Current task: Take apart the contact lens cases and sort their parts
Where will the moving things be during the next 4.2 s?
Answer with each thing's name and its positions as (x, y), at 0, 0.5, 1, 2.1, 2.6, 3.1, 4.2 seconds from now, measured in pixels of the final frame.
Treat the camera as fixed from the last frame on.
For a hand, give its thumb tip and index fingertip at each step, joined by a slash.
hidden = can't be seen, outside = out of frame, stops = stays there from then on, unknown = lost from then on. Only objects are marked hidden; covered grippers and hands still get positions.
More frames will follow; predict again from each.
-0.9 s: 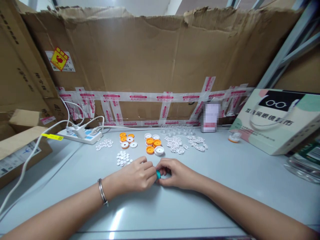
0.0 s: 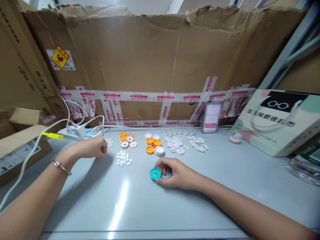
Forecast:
teal round cap: (155, 174) (157, 171) (156, 169) (135, 143) (134, 145) stops
white and orange lens case base: (234, 140) (234, 140) (234, 140) (234, 140) (234, 140) hidden (166, 177)
clear lens case cover: (237, 135) (237, 135) (237, 135) (237, 135) (237, 135) hidden (168, 170)
left hand: (102, 154)/(102, 158) (104, 151)/(104, 155) (149, 170)/(153, 172) (136, 148)/(136, 146) (138, 148)/(140, 142) (150, 185)/(158, 192) (139, 160)/(136, 156)
right hand: (159, 182)/(156, 173) (158, 180)/(156, 171) (157, 176)/(155, 167) (163, 152)/(160, 152) (182, 138)/(180, 138) unknown

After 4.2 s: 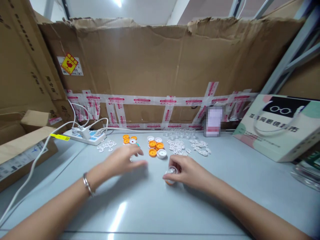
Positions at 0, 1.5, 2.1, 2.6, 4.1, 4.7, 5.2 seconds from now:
white and orange lens case base: (170, 179) (160, 175) (162, 175) (162, 175) (159, 176) (157, 177) (156, 178)
clear lens case cover: (173, 171) (161, 168) (164, 168) (164, 170) (166, 131) hidden hidden
left hand: (143, 162)/(141, 158) (163, 182)/(162, 172) (163, 183)/(165, 157) (160, 183)/(165, 156) (159, 186)/(163, 157) (159, 186)/(161, 162) (159, 186)/(156, 179)
right hand: (166, 176)/(172, 173) (163, 179)/(158, 168) (162, 182)/(156, 165) (164, 177)/(160, 174) (167, 133)/(168, 130) (159, 146)/(161, 147) (161, 176)/(155, 178)

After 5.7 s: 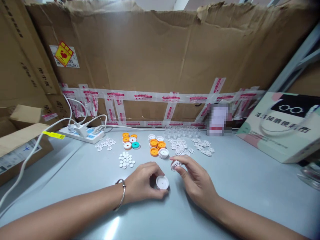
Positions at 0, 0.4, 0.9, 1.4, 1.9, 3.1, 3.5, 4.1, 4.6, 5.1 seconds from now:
white lens basket holder: (175, 165) (174, 162) (164, 169) (167, 173) (168, 169) (164, 165) (167, 171) (168, 171) (168, 169) (160, 165)
left hand: (164, 191)/(163, 181) (171, 204)/(165, 181) (166, 174)/(170, 167) (164, 174)/(166, 173) (165, 174)/(168, 172) (164, 171)/(168, 162) (164, 174)/(169, 168) (164, 176)/(169, 170) (164, 174)/(169, 167) (159, 169)/(164, 161)
right hand: (177, 166)/(170, 162) (171, 165)/(171, 161) (167, 170)/(169, 168) (164, 174)/(160, 172) (166, 166)/(167, 169) (165, 169)/(164, 165) (165, 170)/(159, 170) (166, 170)/(158, 173) (169, 164)/(166, 167) (190, 145)/(188, 148)

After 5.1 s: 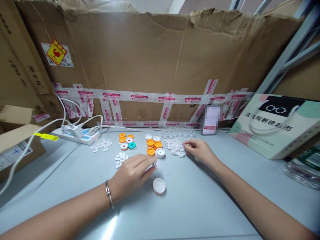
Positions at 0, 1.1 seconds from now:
left hand: (154, 168)/(159, 160) (157, 181)/(157, 163)
right hand: (184, 144)/(183, 147) (199, 139)/(199, 141)

